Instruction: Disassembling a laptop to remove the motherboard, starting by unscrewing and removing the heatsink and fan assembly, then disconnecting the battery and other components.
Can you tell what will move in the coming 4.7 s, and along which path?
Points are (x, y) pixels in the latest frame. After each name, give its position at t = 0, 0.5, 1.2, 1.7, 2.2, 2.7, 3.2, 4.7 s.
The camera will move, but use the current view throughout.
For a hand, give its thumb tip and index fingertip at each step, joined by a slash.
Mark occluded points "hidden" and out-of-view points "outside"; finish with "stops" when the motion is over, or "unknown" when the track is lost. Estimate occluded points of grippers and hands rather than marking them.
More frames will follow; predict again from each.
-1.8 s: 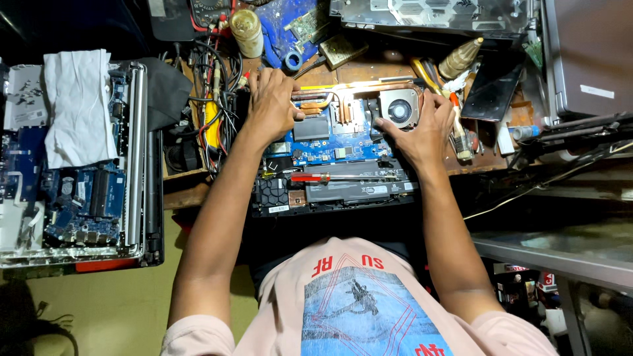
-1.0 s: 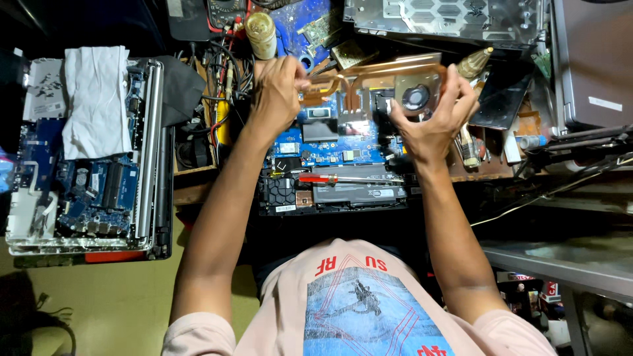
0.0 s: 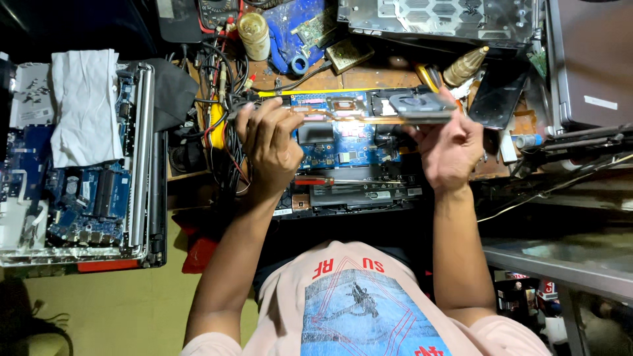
copper heatsink and dual-fan assembly: (346, 114) (333, 113) (326, 110) (315, 117) (318, 123) (324, 122) (298, 112) (314, 58)
left hand: (284, 115)/(301, 118) (290, 114)/(295, 116) (284, 121)/(292, 117) (278, 129)/(281, 126) (323, 140)/(287, 104) (328, 143)/(300, 110) (296, 133)/(273, 106) (310, 69)/(286, 44)
right hand: (463, 119)/(443, 86) (424, 133)/(435, 100) (424, 148)/(436, 92) (386, 146)/(394, 129) (388, 138)/(396, 134) (401, 124)/(406, 123) (410, 152)/(431, 100) (436, 84)/(466, 27)

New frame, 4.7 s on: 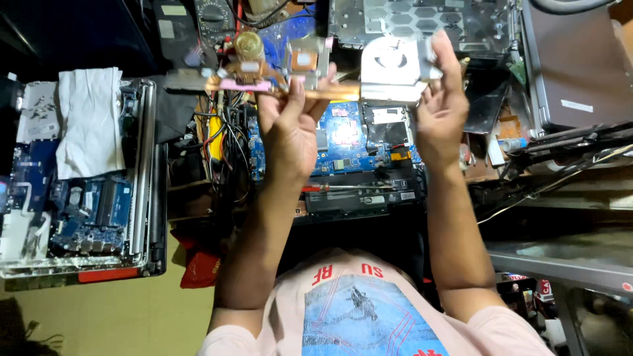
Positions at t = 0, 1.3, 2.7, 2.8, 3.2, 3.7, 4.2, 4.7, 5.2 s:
copper heatsink and dual-fan assembly: (305, 71) (387, 93) outside outside outside outside hidden hidden hidden
left hand: (302, 81)/(279, 59) (335, 100)/(336, 96) (373, 110)/(377, 111) (373, 112)/(375, 114) (343, 120)/(347, 121) (294, 146)/(299, 144) (271, 161)/(276, 160) (265, 167)/(271, 166) (266, 166)/(272, 165)
right hand: (419, 93)/(442, 40) (499, 132)/(573, 102) outside (444, 1)/outside outside/(447, 1) (457, 43)/(451, 30) (409, 150)/(399, 147) (427, 150)/(413, 148) (432, 151)/(422, 146)

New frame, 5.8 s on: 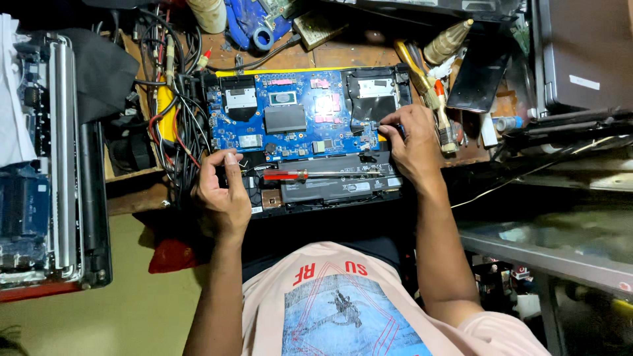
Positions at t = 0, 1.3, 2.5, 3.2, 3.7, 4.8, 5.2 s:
left hand: (226, 156)/(234, 154) (230, 155)/(236, 153) (223, 156)/(232, 156) (226, 157)/(233, 155) (223, 158)/(232, 157) (207, 161)/(215, 154) (210, 161)/(218, 153)
right hand: (382, 125)/(384, 122) (375, 126)/(379, 126) (385, 125)/(384, 123) (394, 120)/(393, 124) (394, 117)/(393, 130) (375, 130)/(376, 120) (368, 140)/(374, 120)

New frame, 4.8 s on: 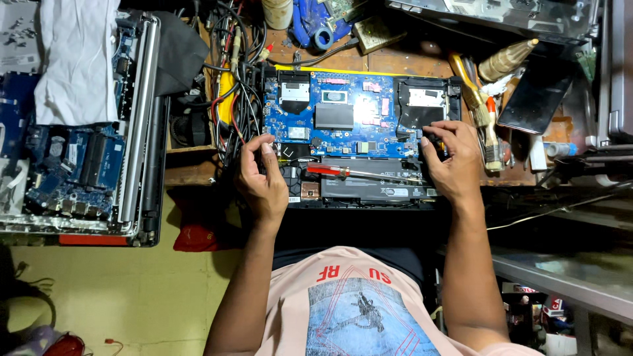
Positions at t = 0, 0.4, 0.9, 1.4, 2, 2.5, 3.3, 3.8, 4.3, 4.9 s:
red-handled screwdriver: (358, 173) (358, 173) (358, 173) (358, 173) (358, 173) (358, 173) (362, 180) (354, 174) (373, 126) (346, 137)
left hand: (262, 145)/(271, 139) (265, 145)/(273, 139) (270, 143)/(278, 139) (301, 147)/(303, 144) (313, 165)/(312, 168) (311, 164)/(313, 163) (342, 188)/(322, 177) (353, 194)/(341, 162) (321, 138)/(331, 127) (315, 159)/(326, 150)
right hand: (422, 139)/(425, 129) (413, 147)/(422, 129) (414, 150)/(424, 129) (458, 145)/(447, 137) (437, 161)/(424, 155) (441, 156)/(426, 151) (416, 191)/(420, 172) (372, 174)/(367, 171) (355, 131)/(355, 135) (341, 139)/(340, 141)

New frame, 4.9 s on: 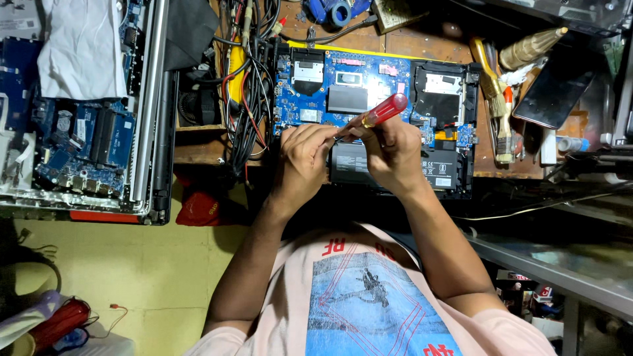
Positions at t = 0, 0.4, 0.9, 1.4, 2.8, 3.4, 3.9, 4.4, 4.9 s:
red-handled screwdriver: (364, 122) (358, 120) (363, 119) (346, 118) (344, 123) (354, 118) (426, 99) (448, 108) (453, 119)
left hand: (329, 142)/(340, 133) (348, 132)/(344, 134) (354, 132)/(355, 146) (344, 127)/(340, 130) (343, 134)/(338, 135) (349, 132)/(347, 129) (343, 145)/(335, 131) (357, 147)/(354, 147) (366, 140)/(367, 139)
right hand: (358, 123)/(357, 126) (346, 132)/(350, 115) (376, 113)/(363, 127) (335, 124)/(338, 112) (339, 129)/(337, 128) (345, 126)/(338, 128) (389, 109)/(388, 101) (424, 115)/(423, 109) (421, 123)/(420, 120)

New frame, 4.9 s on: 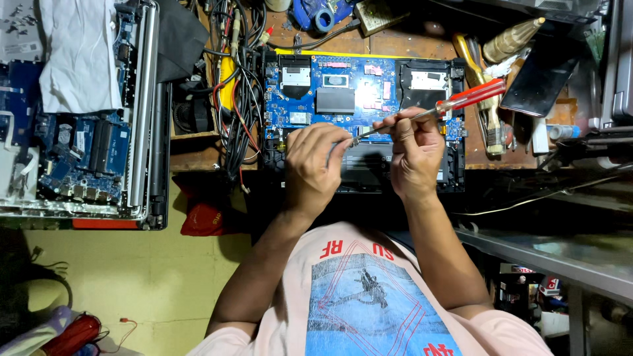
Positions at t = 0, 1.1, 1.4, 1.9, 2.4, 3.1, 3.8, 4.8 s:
red-handled screwdriver: (431, 112) (386, 163) (384, 166) (449, 157) (511, 181) (533, 190) (538, 190) (500, 175)
left hand: (348, 137)/(349, 136) (320, 178)/(325, 171) (321, 179)/(326, 174) (336, 183)/(336, 174) (407, 190)/(407, 178) (427, 194)/(428, 180) (468, 190)/(460, 190) (472, 183)/(474, 182)
right hand: (403, 119)/(402, 116) (360, 168)/(359, 171) (359, 171)/(358, 174) (414, 155)/(414, 158) (469, 173)/(470, 180) (492, 179)/(491, 188) (565, 214)/(551, 190) (483, 176)/(502, 167)

